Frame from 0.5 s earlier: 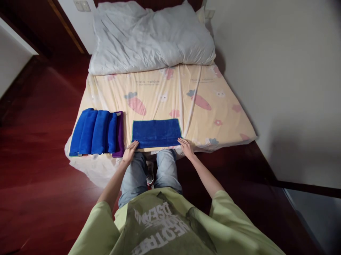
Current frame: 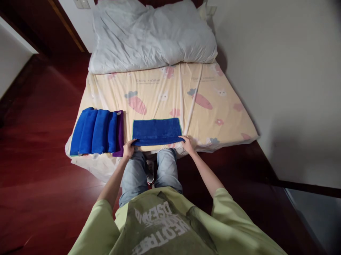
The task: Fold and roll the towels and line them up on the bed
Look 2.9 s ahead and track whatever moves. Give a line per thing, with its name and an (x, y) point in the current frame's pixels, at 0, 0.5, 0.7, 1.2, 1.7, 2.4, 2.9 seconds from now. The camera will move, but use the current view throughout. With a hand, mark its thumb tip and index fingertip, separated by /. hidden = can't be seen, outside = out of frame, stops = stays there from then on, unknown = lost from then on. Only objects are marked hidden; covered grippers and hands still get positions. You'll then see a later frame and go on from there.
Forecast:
left hand: (132, 147)/(137, 140) (132, 139)/(133, 138) (132, 138)/(132, 139) (132, 138)/(133, 139) (132, 138)/(132, 138) (136, 142)/(138, 137) (136, 143)/(140, 135)
right hand: (183, 142)/(178, 136) (182, 135)/(182, 137) (182, 134)/(183, 138) (181, 133)/(181, 137) (180, 133)/(181, 137) (179, 141)/(175, 134) (180, 139)/(175, 132)

